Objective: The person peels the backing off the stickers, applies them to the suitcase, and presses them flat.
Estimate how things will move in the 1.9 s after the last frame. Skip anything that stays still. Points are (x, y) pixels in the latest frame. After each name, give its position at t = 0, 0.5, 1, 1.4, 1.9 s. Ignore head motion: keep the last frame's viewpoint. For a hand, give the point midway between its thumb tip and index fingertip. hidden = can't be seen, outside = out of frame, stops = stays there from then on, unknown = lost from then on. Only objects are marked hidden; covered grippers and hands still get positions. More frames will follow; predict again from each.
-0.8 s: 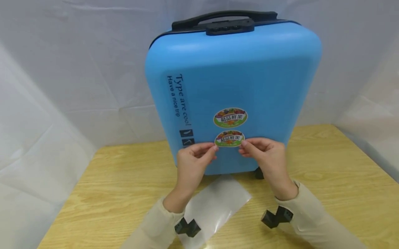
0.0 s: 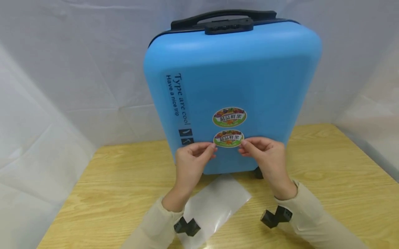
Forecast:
left hand: (210, 144) (209, 143) (216, 140) (224, 136) (233, 134)

